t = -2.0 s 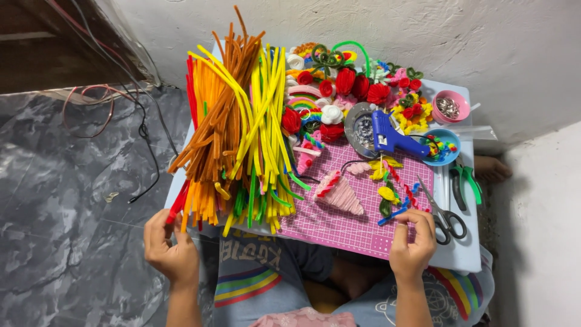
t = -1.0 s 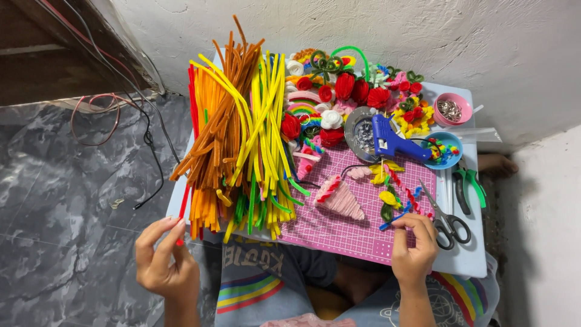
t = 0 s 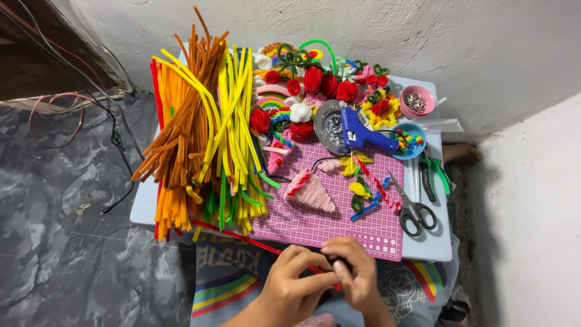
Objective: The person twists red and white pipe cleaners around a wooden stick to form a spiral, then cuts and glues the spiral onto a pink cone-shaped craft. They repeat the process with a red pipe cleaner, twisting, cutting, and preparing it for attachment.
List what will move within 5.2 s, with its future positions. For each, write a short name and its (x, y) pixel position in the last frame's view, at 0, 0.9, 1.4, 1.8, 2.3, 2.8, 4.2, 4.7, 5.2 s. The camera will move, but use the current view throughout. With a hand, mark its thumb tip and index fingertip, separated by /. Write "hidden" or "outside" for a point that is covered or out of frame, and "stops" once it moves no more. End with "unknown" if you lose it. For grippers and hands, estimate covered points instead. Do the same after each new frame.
long red pipe cleaner: (261, 245) (362, 143) (254, 25) (274, 95) (254, 109) (264, 97) (254, 107) (254, 123) (259, 146)
left hand: (329, 276)/(339, 278) (330, 138)/(353, 124) (334, 88)/(347, 77) (352, 104)/(356, 97) (351, 113)/(358, 114) (351, 108)/(352, 106) (351, 112)/(349, 108) (360, 116)/(359, 110) (351, 122)/(357, 120)
right hand: (337, 260)/(324, 253) (420, 126)/(425, 121) (372, 104)/(373, 110) (369, 105)/(366, 106) (375, 110)/(370, 115) (373, 112)/(371, 112) (366, 115)/(361, 111) (371, 118)/(372, 111) (363, 117)/(364, 123)

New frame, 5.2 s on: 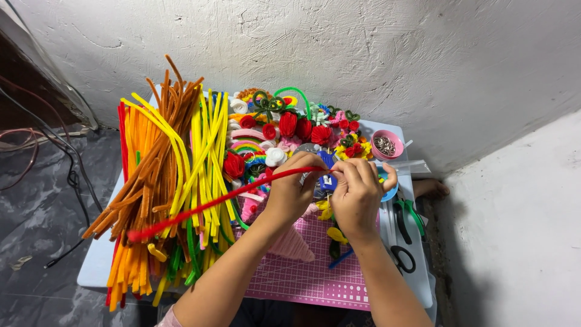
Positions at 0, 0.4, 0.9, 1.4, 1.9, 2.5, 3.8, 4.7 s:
long red pipe cleaner: (234, 193) (251, 146) (261, 181) (227, 155) (230, 151) (244, 139) (249, 151) (244, 151)

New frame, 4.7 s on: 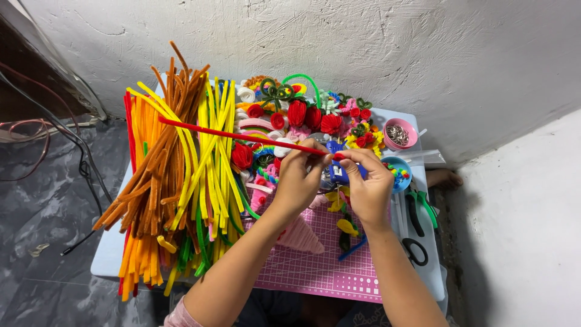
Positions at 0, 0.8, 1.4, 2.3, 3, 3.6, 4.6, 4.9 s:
long red pipe cleaner: (249, 139) (254, 137) (266, 128) (271, 136) (268, 132) (272, 114) (256, 136) (250, 151)
left hand: (328, 156)/(329, 157) (330, 156)/(330, 158) (328, 158)/(328, 158) (329, 159)/(327, 160) (330, 154)/(331, 156) (325, 157)/(325, 159) (322, 157)/(318, 157) (307, 162)/(303, 157)
right hand: (341, 155)/(337, 156) (332, 156)/(335, 159) (330, 156)/(333, 161) (331, 155)/(336, 161) (333, 154)/(334, 152) (330, 158)/(334, 162) (431, 226)/(423, 219) (418, 265)/(421, 243)

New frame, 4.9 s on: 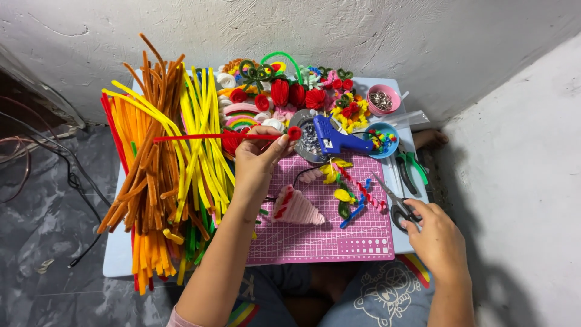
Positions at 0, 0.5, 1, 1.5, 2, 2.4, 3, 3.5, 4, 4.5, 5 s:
long red pipe cleaner: (225, 136) (240, 140) (242, 145) (244, 149) (252, 152) (257, 155) (259, 161) (260, 150) (287, 102) (254, 95) (258, 115)
black-handled scissors: (397, 203) (401, 200) (393, 218) (323, 196) (328, 196) (329, 197) (332, 201) (332, 197) (394, 215) (393, 207) (385, 201)
left hand: (284, 139)/(280, 135) (297, 146)/(292, 142) (303, 148)/(300, 145) (308, 152)/(302, 148) (319, 161)/(312, 157) (324, 167)/(318, 163) (327, 174)/(324, 168) (325, 173)/(322, 170) (297, 148)/(292, 171) (257, 152)/(253, 157) (274, 158)/(252, 134)
right hand: (406, 223)/(407, 203) (405, 217)/(411, 197) (384, 234)/(381, 206) (309, 215)/(310, 197) (312, 212)/(314, 194) (311, 212)/(316, 197) (315, 212)/(318, 206) (314, 206)/(318, 204) (382, 233)/(396, 212) (401, 224)/(404, 201) (328, 170)/(326, 166)

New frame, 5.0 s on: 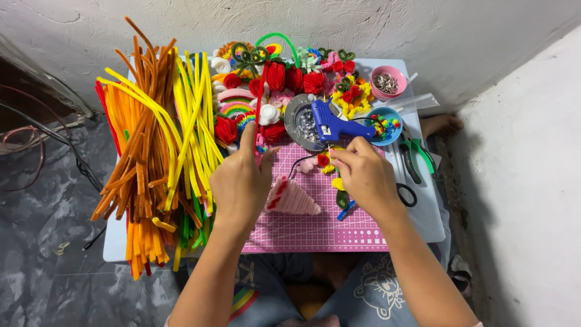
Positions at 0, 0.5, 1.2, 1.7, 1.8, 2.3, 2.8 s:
small red pipe cleaner coil: (323, 161) (318, 156) (310, 108) (302, 106) (300, 105) (295, 112) (286, 115)
left hand: (275, 151)/(251, 125) (311, 162)/(313, 147) (313, 125)/(311, 118) (314, 133)/(312, 116) (314, 133)/(313, 117) (317, 137)/(318, 124) (304, 127)/(306, 125)
right hand: (334, 162)/(332, 158) (320, 160)/(323, 157) (328, 118)/(330, 116) (326, 120)/(331, 122) (325, 121)/(329, 125) (325, 124)/(329, 132) (317, 128)/(318, 121)

